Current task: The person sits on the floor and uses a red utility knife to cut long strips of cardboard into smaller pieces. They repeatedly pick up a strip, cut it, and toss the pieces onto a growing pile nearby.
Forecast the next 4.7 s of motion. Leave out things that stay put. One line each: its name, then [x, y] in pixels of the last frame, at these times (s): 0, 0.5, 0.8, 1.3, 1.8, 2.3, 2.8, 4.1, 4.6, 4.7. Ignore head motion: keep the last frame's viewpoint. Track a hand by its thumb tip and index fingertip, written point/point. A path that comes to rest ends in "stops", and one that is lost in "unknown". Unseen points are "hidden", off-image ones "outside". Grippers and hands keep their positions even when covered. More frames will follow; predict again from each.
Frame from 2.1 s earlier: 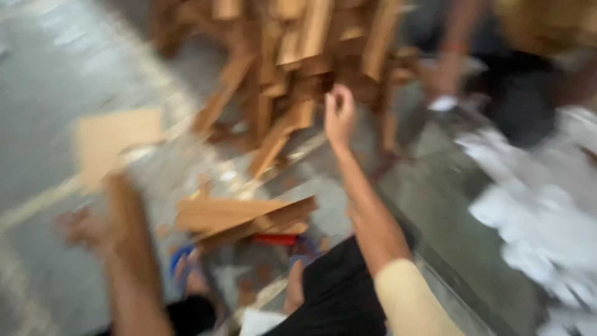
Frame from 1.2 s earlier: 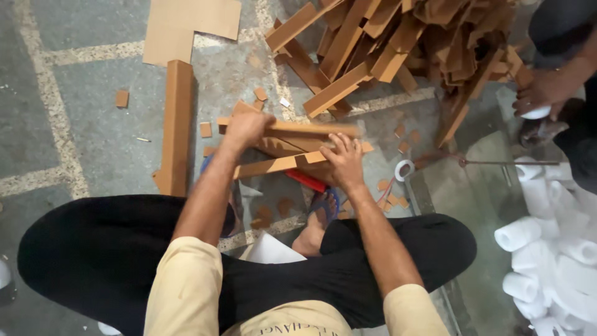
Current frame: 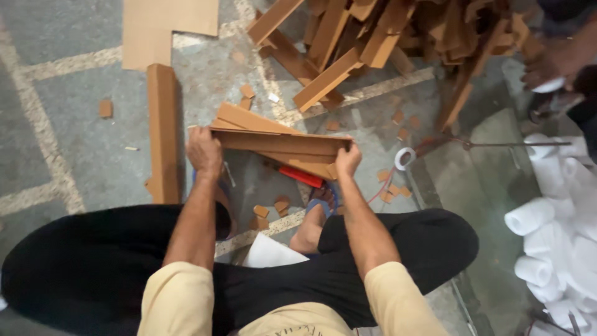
red utility knife: [300, 175] [300, 175] [300, 175] [300, 175] [299, 169] [286, 155] [285, 152] [293, 157] [289, 144] [296, 144]
left hand: [211, 136]/[209, 129] [215, 131]/[214, 122] [269, 132]/[270, 125] [272, 131]/[272, 128] [275, 135]/[275, 133] [273, 134]/[274, 130] [274, 137]/[277, 133] [281, 135]/[283, 133] [279, 144]/[281, 138] [280, 142]/[283, 135]
right hand: [343, 141]/[347, 131] [346, 140]/[348, 139] [347, 142]/[353, 138] [295, 185]/[295, 175] [300, 177]/[303, 164] [288, 165]/[296, 160] [289, 162]/[299, 161] [297, 165]/[307, 164] [294, 153]/[297, 153] [294, 154]/[300, 153]

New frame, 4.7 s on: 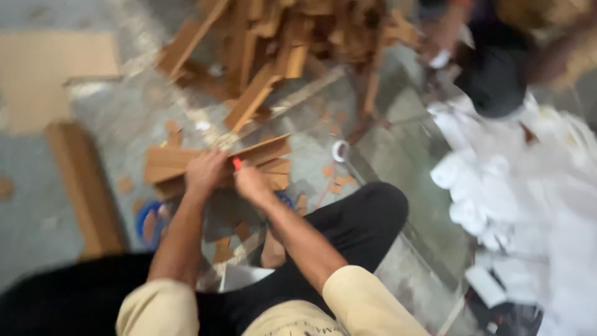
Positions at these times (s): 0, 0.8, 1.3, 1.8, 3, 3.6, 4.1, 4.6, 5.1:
red utility knife: [238, 164] [243, 195] stops
notched cardboard template strip: [229, 168] [224, 172] [221, 175] [241, 182] [241, 182] [241, 182] [241, 182] [253, 144] [243, 177]
brown angled cardboard strip: [229, 160] [226, 158] [222, 161] [244, 115] [258, 150] [334, 13] hidden hidden hidden
brown angled cardboard strip: hidden hidden hidden hidden hidden [102, 187] [86, 180] [70, 140] [210, 156]
left hand: [223, 164]/[224, 156] [214, 175]/[216, 153] [214, 179]/[217, 166] [246, 140]/[241, 129] [255, 139]/[249, 143] [213, 102]/[206, 92] [112, 202]/[82, 199] [111, 165]/[76, 158] [197, 144]/[195, 142]
right hand: [240, 172]/[246, 169] [231, 163]/[228, 155] [226, 156]/[225, 156] [258, 135]/[255, 127] [260, 153]/[256, 153] [311, 104]/[308, 112] [277, 133]/[279, 125] [282, 156]/[279, 150] [293, 162]/[284, 155]

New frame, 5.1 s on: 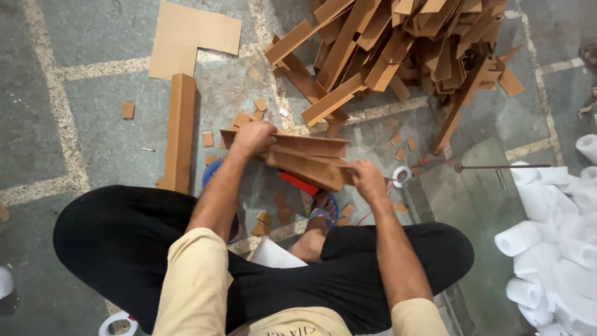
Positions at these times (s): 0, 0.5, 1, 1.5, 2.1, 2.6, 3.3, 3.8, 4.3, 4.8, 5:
red utility knife: [298, 183] [298, 183] [298, 183] [298, 183] [298, 183] [287, 204] [301, 166] [299, 166] [294, 160] [310, 170] [311, 165]
notched cardboard template strip: [308, 168] [278, 151] [288, 159] [288, 155] [286, 157] [287, 158] [293, 152] [292, 152] [297, 158] [293, 154] [300, 154]
brown angled cardboard strip: [285, 144] [282, 143] [287, 151] [289, 147] [286, 150] [287, 151] [292, 146] [291, 145] [301, 150] [302, 150] [307, 148]
left hand: [273, 134]/[272, 132] [224, 139]/[215, 132] [227, 146]/[225, 142] [223, 141]/[222, 139] [276, 150]/[275, 148] [275, 149]/[277, 147] [282, 147]/[283, 145] [284, 147]/[285, 144] [286, 153]/[285, 151] [279, 153]/[284, 143] [284, 148]/[291, 142]
right hand: [352, 172]/[346, 164] [310, 149]/[306, 138] [344, 161]/[348, 154] [342, 158]/[345, 156] [318, 187]/[321, 176] [298, 206]/[296, 196] [298, 175]/[304, 167] [296, 175]/[304, 172] [294, 167]/[294, 171] [302, 182]/[304, 183] [302, 177]/[301, 179]

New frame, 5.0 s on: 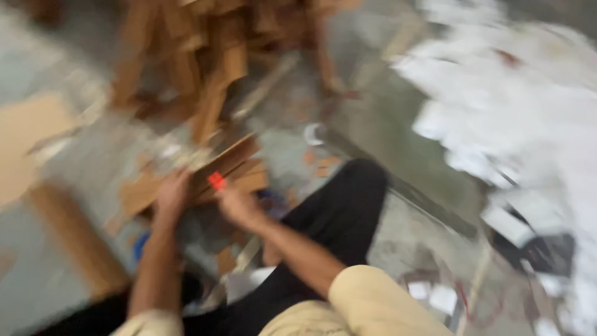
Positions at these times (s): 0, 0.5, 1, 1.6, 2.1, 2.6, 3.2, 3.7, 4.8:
red utility knife: [217, 182] [218, 199] [216, 192] [230, 225] stops
notched cardboard template strip: [203, 177] [201, 194] [204, 194] [201, 189] [209, 191] [210, 208] stops
brown angled cardboard strip: [201, 171] [198, 187] [201, 188] [199, 181] [204, 179] [213, 125] [247, 139] [240, 136] outside
left hand: [187, 181]/[189, 171] [195, 188]/[195, 186] [201, 190]/[201, 187] [194, 186]/[193, 178] [201, 200]/[201, 186] [210, 160]/[205, 149] [227, 161]/[227, 157] [225, 155]/[224, 155] [134, 182]/[124, 175]
right hand: [217, 197]/[220, 199] [223, 207]/[232, 199] [224, 198]/[231, 192] [240, 226]/[243, 218] [210, 174]/[207, 172] [219, 145]/[215, 137] [242, 152]/[242, 157] [239, 152]/[243, 162] [237, 87]/[246, 76]

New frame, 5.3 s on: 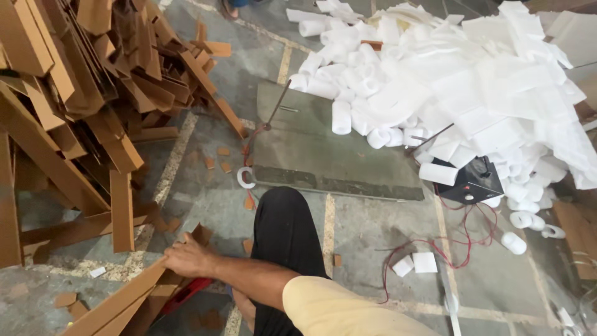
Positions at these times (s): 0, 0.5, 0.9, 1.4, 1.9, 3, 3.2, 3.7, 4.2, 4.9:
red utility knife: [187, 293] [187, 293] [187, 293] [187, 293] [187, 293] [187, 293] [187, 293] [198, 292] [208, 310] [158, 297]
notched cardboard template strip: [159, 294] [167, 288] [149, 293] [138, 315] [143, 304] [150, 296] [141, 305] [142, 304] [137, 293] [136, 304]
brown angled cardboard strip: [75, 319] [122, 265] [131, 288] [120, 311] [138, 295] [143, 291] [137, 297] [139, 296] [132, 284] [130, 298]
left hand: [111, 294]/[97, 288] [123, 291]/[110, 283] [143, 298]/[128, 286] [130, 307]/[108, 295] outside [139, 293]/[140, 290] [138, 297]/[139, 292] [140, 296]/[140, 292] [133, 283]/[132, 279] [132, 291]/[132, 288]
right hand: [174, 265]/[173, 267] [171, 277]/[162, 281] [166, 275]/[157, 274] [184, 261]/[176, 260] [205, 234]/[198, 221] [206, 232]/[207, 219] [188, 279]/[180, 269] [215, 294]/[204, 289] [213, 292]/[214, 289] [175, 292]/[170, 276]

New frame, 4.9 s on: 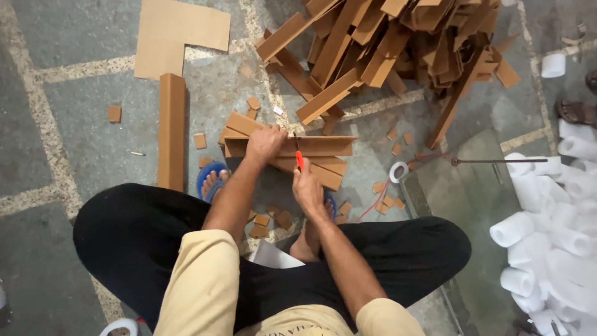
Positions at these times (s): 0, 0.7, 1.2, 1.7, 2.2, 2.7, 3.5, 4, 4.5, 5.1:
red utility knife: [299, 160] [296, 164] [296, 159] [294, 156] [301, 162] [301, 156] [295, 192] [303, 202] stops
notched cardboard template strip: [290, 147] [290, 146] [289, 148] [287, 149] [287, 149] [286, 148] [303, 151] [300, 163] [314, 187] [314, 187]
brown angled cardboard strip: [290, 140] [291, 141] [291, 143] [289, 142] [288, 143] [288, 143] [300, 140] [297, 147] [342, 107] [355, 147]
left hand: [279, 136]/[280, 135] [281, 138]/[281, 137] [283, 142]/[284, 140] [281, 143]/[282, 140] [284, 139]/[285, 136] [287, 143]/[289, 140] [292, 147]/[298, 133] [287, 166]/[292, 158] [335, 137]/[336, 122] [351, 145]/[344, 145]
right hand: [297, 169]/[305, 158] [293, 175]/[304, 163] [294, 167]/[302, 166] [294, 168]/[302, 166] [297, 169]/[305, 167] [299, 165]/[308, 164] [296, 190]/[298, 190] [307, 144]/[304, 144] [346, 129]/[345, 122] [347, 150]/[345, 147]

